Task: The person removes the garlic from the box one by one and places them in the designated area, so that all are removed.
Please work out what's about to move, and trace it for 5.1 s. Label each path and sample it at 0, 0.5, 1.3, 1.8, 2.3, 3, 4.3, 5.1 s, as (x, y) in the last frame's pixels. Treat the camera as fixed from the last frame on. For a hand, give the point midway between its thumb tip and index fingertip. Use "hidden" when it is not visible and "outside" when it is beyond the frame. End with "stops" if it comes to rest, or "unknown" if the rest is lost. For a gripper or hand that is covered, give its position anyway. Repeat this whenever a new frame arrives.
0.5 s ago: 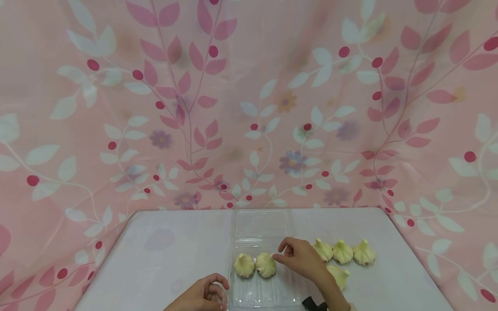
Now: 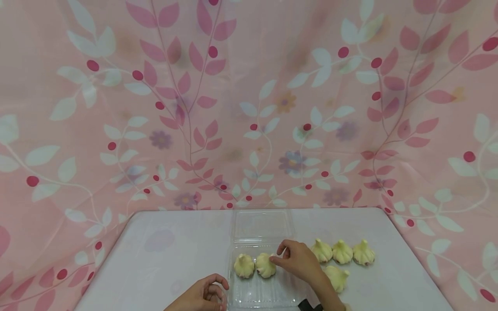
garlic bulb: (265, 266) (265, 266) (268, 265) (268, 260) (275, 257) (289, 254) (319, 250) (337, 251)
right hand: (273, 259) (271, 261) (272, 258) (273, 255) (280, 254) (295, 250) (327, 244) (345, 244)

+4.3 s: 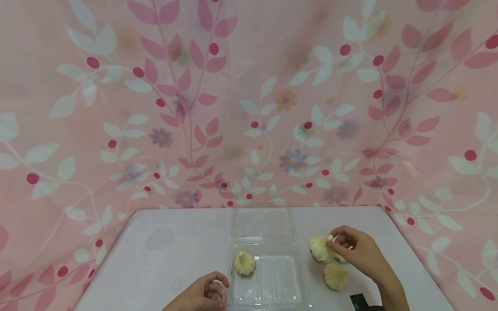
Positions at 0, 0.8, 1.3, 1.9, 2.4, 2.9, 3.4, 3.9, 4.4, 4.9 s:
garlic bulb: (320, 248) (338, 250) (348, 252) (354, 256) (356, 264) (356, 270) (355, 273) stops
right hand: (328, 243) (346, 242) (357, 244) (362, 247) (362, 254) (360, 261) (356, 263) (353, 263) (352, 263) (352, 258)

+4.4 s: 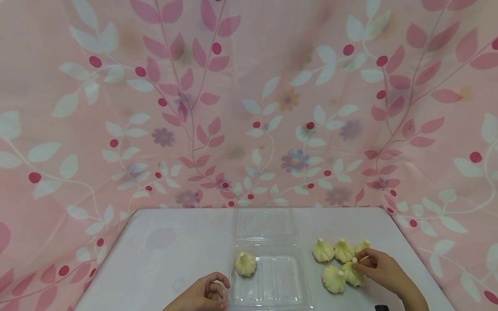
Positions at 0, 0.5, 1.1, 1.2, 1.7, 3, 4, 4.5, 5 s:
right hand: (354, 265) (354, 260) (349, 255) (348, 254) (340, 249) (311, 242) (285, 242) (272, 245) (261, 248)

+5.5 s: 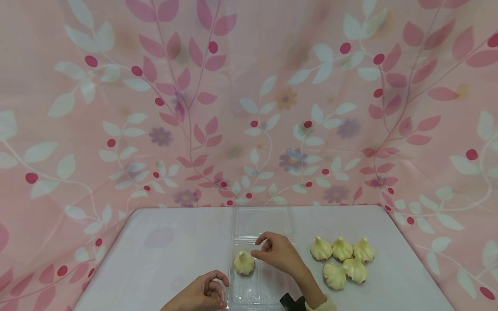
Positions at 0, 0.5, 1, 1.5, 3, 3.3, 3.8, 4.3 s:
garlic bulb: (244, 263) (244, 263) (244, 263) (244, 264) (246, 265) (248, 263) (251, 261) (254, 258)
right hand: (252, 252) (246, 255) (244, 256) (240, 256) (243, 257) (245, 255) (249, 253) (254, 251)

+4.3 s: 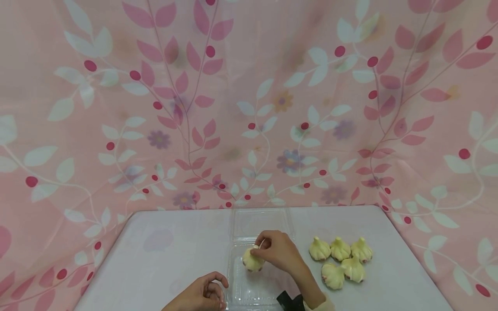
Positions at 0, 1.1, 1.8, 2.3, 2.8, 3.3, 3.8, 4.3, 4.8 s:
garlic bulb: (253, 258) (271, 249) (287, 243) (302, 239) (315, 239) (324, 240) (335, 242) (344, 243) (354, 244)
right hand: (252, 252) (272, 242) (290, 235) (306, 232) (320, 231) (330, 232) (341, 231) (352, 233) (363, 234)

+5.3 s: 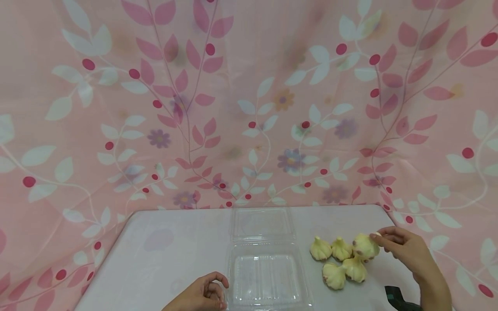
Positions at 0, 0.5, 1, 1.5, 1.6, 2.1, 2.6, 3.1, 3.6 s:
garlic bulb: (366, 246) (373, 251) (379, 258) (379, 267) (379, 267) (378, 272) stops
right hand: (375, 237) (383, 242) (386, 248) (385, 255) (385, 257) (382, 261) (377, 262) (376, 262) unknown

